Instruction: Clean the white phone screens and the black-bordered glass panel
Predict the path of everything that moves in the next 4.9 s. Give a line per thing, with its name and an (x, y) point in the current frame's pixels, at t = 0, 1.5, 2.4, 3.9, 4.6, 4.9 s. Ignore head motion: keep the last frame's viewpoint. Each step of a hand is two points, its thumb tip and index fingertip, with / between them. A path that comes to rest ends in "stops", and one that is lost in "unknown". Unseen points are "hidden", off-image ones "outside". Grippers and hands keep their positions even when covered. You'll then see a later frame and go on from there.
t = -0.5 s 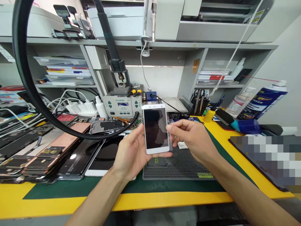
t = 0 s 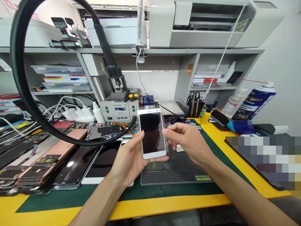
left hand: (146, 132)/(156, 125) (141, 128)/(156, 122) stops

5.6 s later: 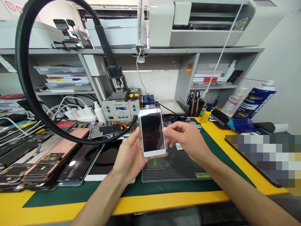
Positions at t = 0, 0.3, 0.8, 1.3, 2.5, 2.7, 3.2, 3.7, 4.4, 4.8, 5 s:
white smartphone with clear film: (153, 133) (153, 133) (150, 132) (154, 124) (148, 125) (148, 125) (150, 126) (154, 129) (155, 128) (157, 129) (157, 129)
left hand: (143, 128)/(155, 122) (143, 128)/(156, 123) (140, 127)/(154, 122) (142, 114)/(158, 116) (130, 112)/(153, 116) (131, 112)/(153, 115) (132, 113)/(155, 116) (136, 116)/(158, 119) (142, 120)/(157, 116) (150, 125)/(158, 117) (150, 125)/(157, 118)
right hand: (163, 129)/(165, 134) (162, 129)/(165, 134) (167, 124)/(166, 129) (177, 114)/(172, 121) (160, 141)/(148, 135) (159, 145)/(145, 140) (156, 148)/(142, 139) (153, 145)/(143, 131) (148, 139)/(154, 132) (153, 132)/(155, 134) (157, 127)/(156, 136)

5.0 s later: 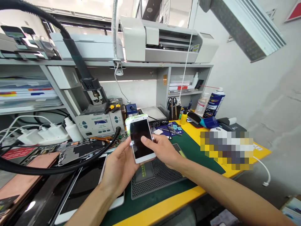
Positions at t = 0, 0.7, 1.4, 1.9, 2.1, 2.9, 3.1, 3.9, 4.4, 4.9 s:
white smartphone with clear film: (142, 139) (142, 142) (149, 149) (148, 149) (148, 149) (152, 156) (151, 156) (146, 157) (149, 154) (151, 146)
left hand: (134, 137)/(141, 127) (141, 140)/(143, 135) (149, 149)/(149, 152) (149, 149)/(148, 154) (147, 148)/(149, 152) (152, 154)/(150, 164) (150, 154)/(149, 161) (147, 147)/(146, 149) (141, 141)/(148, 148) (152, 151)/(150, 151)
right hand: (141, 138)/(141, 146) (145, 134)/(147, 146) (144, 139)/(146, 137) (151, 131)/(152, 143) (153, 126)/(151, 141) (150, 135)/(153, 142) (152, 129)/(151, 140) (144, 144)/(147, 146) (146, 143)/(146, 143) (151, 132)/(151, 135)

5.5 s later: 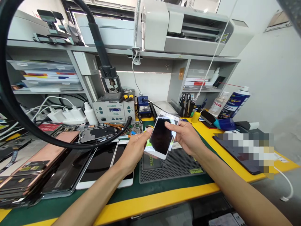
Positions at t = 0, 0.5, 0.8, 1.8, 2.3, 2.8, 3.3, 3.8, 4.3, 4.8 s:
white smartphone with clear film: (162, 136) (162, 137) (166, 139) (163, 135) (163, 134) (162, 134) (159, 131) (149, 122) stops
left hand: (154, 129)/(161, 141) (165, 139)/(162, 146) (164, 140)/(161, 146) (161, 139)/(161, 136) (162, 141)/(161, 135) (161, 137)/(161, 139) (159, 134)/(157, 136) (148, 125)/(148, 123) (147, 126)/(147, 122) (149, 127)/(146, 128)
right hand: (165, 123)/(163, 125) (164, 123)/(165, 128) (165, 126)/(165, 129) (172, 117)/(166, 123) (172, 116)/(165, 123) (172, 116)/(165, 125) (168, 119)/(161, 128) (161, 129)/(156, 130) (159, 136)/(160, 135) (159, 139)/(158, 135)

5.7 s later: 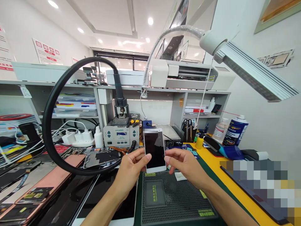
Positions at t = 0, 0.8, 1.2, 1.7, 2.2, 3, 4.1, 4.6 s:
white smartphone with clear film: (154, 150) (156, 152) (158, 157) (163, 153) (165, 151) (160, 159) (170, 182) (157, 198)
white smartphone: (97, 195) (97, 195) (97, 195) (97, 195) (99, 195) (92, 218) stops
left hand: (154, 155)/(154, 151) (155, 157)/(156, 153) (158, 160)/(157, 159) (117, 162)/(118, 159) outside/(99, 219) outside (116, 200)/(110, 192) outside
right hand: (164, 158)/(162, 157) (164, 158)/(164, 158) (163, 161)/(167, 165) (166, 157)/(170, 162) (166, 153)/(166, 153) (163, 162)/(164, 162) (167, 172)/(170, 173) (159, 187)/(159, 176)

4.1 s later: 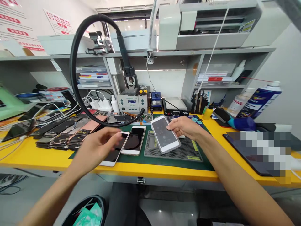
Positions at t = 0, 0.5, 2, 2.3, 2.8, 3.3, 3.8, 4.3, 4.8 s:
white smartphone with clear film: (165, 134) (155, 143) (156, 146) stops
white smartphone: (116, 149) (114, 149) hidden (111, 126) (144, 112) (145, 116) (146, 115) (148, 116) (152, 120)
clear plastic screen film: hidden hidden hidden hidden (182, 96) (162, 103) (151, 110) (152, 112) (153, 116)
left hand: (124, 135)/(121, 134) (113, 166)/(103, 152) unknown
right hand: (164, 129)/(167, 130) (158, 138)/(160, 133) (181, 109)/(182, 108) (191, 100)/(190, 99) (184, 104)/(181, 99) (172, 115)/(165, 109) (159, 124)/(153, 120) (161, 116)/(162, 111) (158, 116)/(161, 123)

